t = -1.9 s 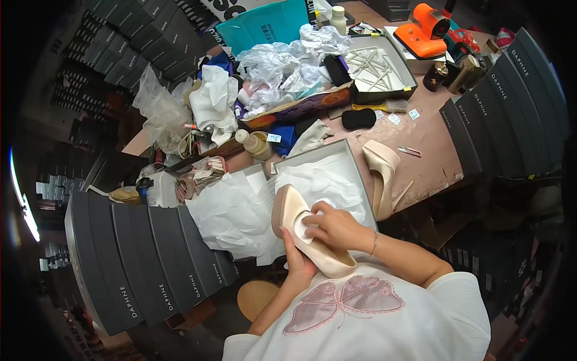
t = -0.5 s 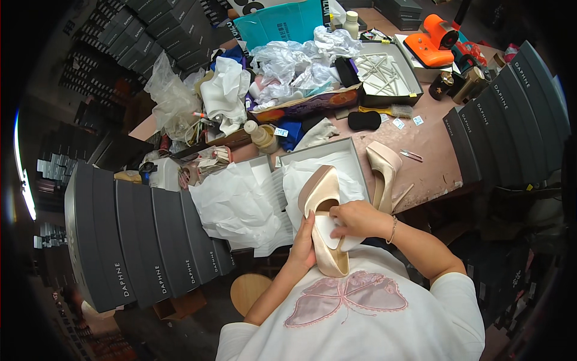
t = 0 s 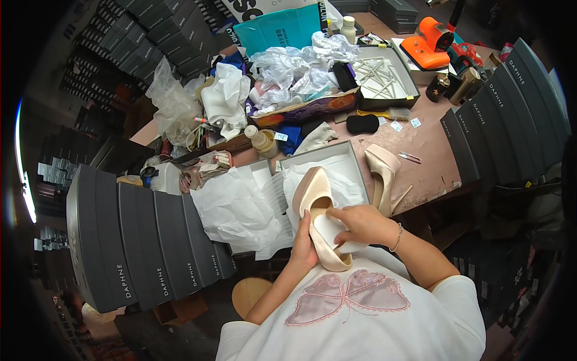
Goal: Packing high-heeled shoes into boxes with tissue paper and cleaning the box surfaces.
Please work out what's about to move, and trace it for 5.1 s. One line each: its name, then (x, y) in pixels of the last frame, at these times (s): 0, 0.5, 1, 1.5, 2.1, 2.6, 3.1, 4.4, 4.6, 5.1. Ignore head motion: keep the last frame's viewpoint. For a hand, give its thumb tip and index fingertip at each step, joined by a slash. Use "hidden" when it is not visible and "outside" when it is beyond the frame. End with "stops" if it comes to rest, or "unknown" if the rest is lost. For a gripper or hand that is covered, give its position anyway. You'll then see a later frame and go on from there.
champagne high-heeled shoe: (320, 217) (320, 219) (326, 225) (320, 218) (288, 227) (303, 224) (325, 220) (335, 209) (329, 192) (321, 190)
champagne high-heeled shoe: (382, 176) (382, 176) (382, 176) (382, 176) (382, 176) (382, 176) (382, 176) (380, 174) (399, 173) (364, 185)
white shoe insert: (332, 230) (324, 217) (324, 222) (325, 224) (280, 210) (297, 207) (324, 199) (327, 194) hidden hidden
small crumpled tissue wad: hidden hidden hidden hidden (329, 202) (313, 215) (326, 206) hidden hidden hidden
left hand: (304, 211)/(323, 207) (305, 212)/(323, 207) (309, 212)/(328, 208) (307, 213)/(323, 208) (283, 229)/(293, 219) (281, 222)/(302, 212) (324, 224)/(326, 211) (327, 223)/(332, 206) (326, 207)/(323, 190) (325, 215)/(322, 188)
right hand: (335, 237)/(335, 215) (330, 219)/(336, 203) (321, 211)/(326, 206) (337, 221)/(332, 212) (327, 195)/(323, 171) (319, 220)/(313, 208) (327, 212)/(327, 168) (382, 193)/(380, 187) (407, 178)/(406, 168) (367, 204)/(357, 175)

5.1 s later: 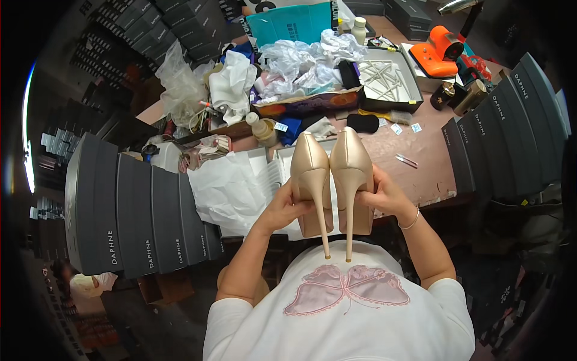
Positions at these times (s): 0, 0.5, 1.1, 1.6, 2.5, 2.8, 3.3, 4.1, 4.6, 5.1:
champagne high-heeled shoe: (311, 180) (309, 182) (315, 192) (321, 188) (288, 206) (320, 225) (315, 260) (367, 314) (329, 286) (305, 263)
champagne high-heeled shoe: (352, 178) (346, 181) (349, 190) (377, 169) (383, 173) stops
white shoe dust bag: (227, 191) (227, 191) (227, 191) (227, 191) (227, 191) (227, 191) (237, 177) (275, 254) (280, 259) (253, 234)
left hand: (312, 205)/(312, 179) (310, 204)/(311, 181) (305, 168)/(321, 169) (311, 169)/(326, 168) (316, 227)/(317, 223) (212, 149)/(205, 143) (222, 184)/(222, 180) (264, 260)/(252, 237) (253, 273)/(258, 266) (241, 223)/(224, 198)
right hand: (353, 197)/(347, 168) (346, 195)/(341, 170) (361, 153)/(340, 159) (379, 173)/(372, 156) (343, 244)/(329, 213) (341, 260)/(334, 243) (333, 300)/(316, 268) (382, 340)/(374, 328) (350, 314)/(338, 289) (325, 284)/(317, 272)

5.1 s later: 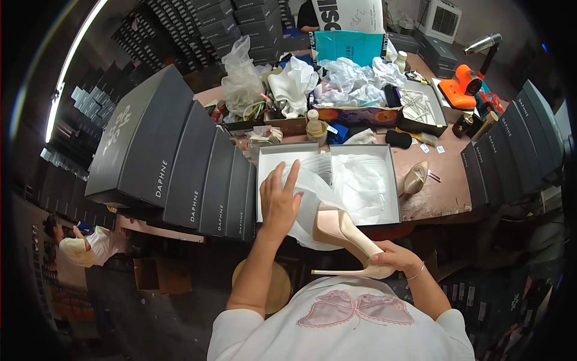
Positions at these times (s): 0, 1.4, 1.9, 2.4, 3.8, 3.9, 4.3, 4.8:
champagne high-heeled shoe: (352, 240) (366, 147) (376, 188) (380, 186) (371, 170) (377, 183) (368, 188) (357, 177)
white shoe dust bag: (311, 203) (339, 106) (326, 145) (329, 144) (322, 162) (311, 156) (313, 139) (300, 139)
left hand: (299, 193)/(295, 161) (329, 112)/(340, 92) (348, 151)/(351, 146) (353, 144)/(353, 148) (342, 198)/(325, 168) (332, 197)/(334, 160) (332, 175)/(336, 151) (301, 151)/(303, 135)
right hand: (371, 259)/(360, 252) (394, 150)/(370, 149) (415, 196)/(398, 193) (422, 198)/(399, 193) (423, 160)/(386, 170) (428, 180)/(392, 197) (400, 200)/(381, 202) (389, 179)/(362, 182)

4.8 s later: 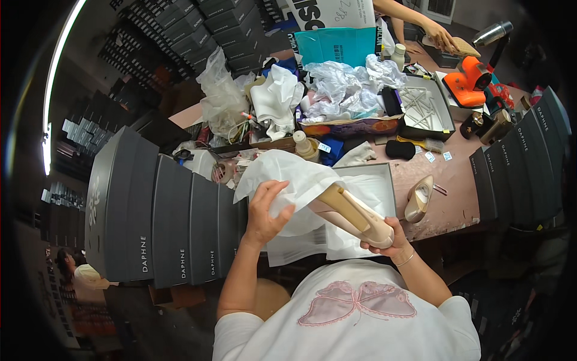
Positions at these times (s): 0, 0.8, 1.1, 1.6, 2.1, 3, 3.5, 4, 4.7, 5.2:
champagne high-heeled shoe: (352, 215) (360, 226) hidden hidden hidden hidden hidden hidden hidden hidden
white shoe dust bag: (284, 180) (326, 176) (342, 201) (346, 192) (417, 202) (448, 238) (440, 245) (444, 242) (448, 239) (355, 216)
white shoe dust bag: (365, 194) (365, 194) (365, 194) (365, 194) (365, 194) (283, 181) (282, 203) stops
ribbed translucent wrapping sheet: (302, 244) (302, 244) (302, 244) (302, 244) (302, 244) (302, 244) (302, 244) (302, 244) (373, 202) (396, 200)
small blue-and-white desiccant packet: hidden hidden hidden hidden hidden (363, 208) (360, 207) (343, 215) hidden hidden
left hand: (285, 198)/(285, 181) (316, 216)/(334, 199) (373, 267)/(394, 257) (330, 217)/(330, 208) (385, 267)/(388, 235) (280, 223)/(279, 214) (362, 217)/(361, 208) (342, 211)/(339, 212) (362, 216)/(360, 214) (415, 282)/(421, 279)
right hand: (388, 217)/(358, 219) (362, 214)/(351, 194) (354, 223)/(355, 196) (327, 221)/(326, 199) (409, 212)/(398, 195) (467, 247)/(453, 230) (464, 251)/(449, 235) (461, 251)/(447, 236) (451, 247)/(435, 228) (362, 217)/(355, 214)

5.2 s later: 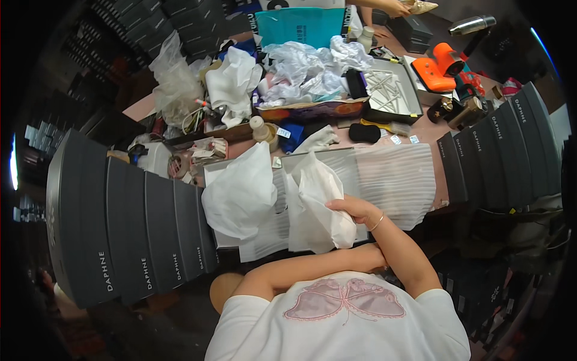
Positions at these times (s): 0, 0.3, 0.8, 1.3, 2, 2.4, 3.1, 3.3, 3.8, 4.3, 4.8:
white shoe dust bag: (320, 206) (319, 194) (303, 199) (306, 208) (314, 205) (314, 205) (314, 205) (314, 205) (314, 205) (308, 193) (302, 200)
ribbed translucent wrapping sheet: (365, 190) (350, 191) (360, 184) (360, 184) (367, 177) (360, 163) (327, 175) (315, 189) (333, 185) (302, 183) (312, 181)
left hand: (389, 269)/(394, 265) (316, 243)/(320, 240) (321, 208)/(323, 203) (283, 261)/(281, 256) (270, 253)/(269, 251) (273, 253)/(271, 250) (275, 242)/(277, 237) (299, 254)/(301, 240) (274, 228)/(279, 223) (277, 230)/(277, 217) (287, 216)/(286, 218)
right hand: (327, 206)/(319, 202) (331, 223)/(333, 206) (340, 202)/(344, 186) (315, 221)/(318, 196) (420, 58)/(424, 55) (418, 48)/(424, 46) (327, 244)/(315, 208) (316, 231)/(304, 198) (438, 171)/(426, 174) (320, 219)/(322, 203) (334, 181)/(340, 163)

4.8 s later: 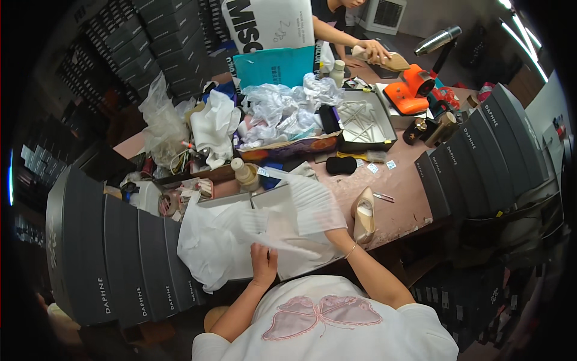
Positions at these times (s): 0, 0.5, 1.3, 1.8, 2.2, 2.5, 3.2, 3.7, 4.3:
champagne high-heeled shoe: (363, 217) (363, 217) (363, 217) (363, 217) (373, 233) (422, 240) (285, 346) (303, 336) hidden
white shoe dust bag: (209, 242) (209, 242) (205, 245) (205, 237) (205, 222) (201, 245) (232, 360) outside (275, 287)
ribbed translucent wrapping sheet: (293, 215) (329, 207) (330, 212) stops
left hand: (273, 248)/(273, 250) (317, 231)/(310, 219) (209, 253)/(190, 231) (204, 272)/(186, 254) (217, 242)/(213, 227) (206, 245)/(200, 237) (210, 340)/(207, 330) (252, 341)/(250, 331) (344, 312)/(356, 303)
right hand: (318, 213)/(323, 196) (357, 221)/(367, 196) (315, 274)/(308, 260) (399, 238)/(404, 223) (364, 241)/(372, 233) (422, 254)/(420, 247) (337, 318)/(308, 313) (347, 303)/(315, 303) (309, 262)/(282, 250)

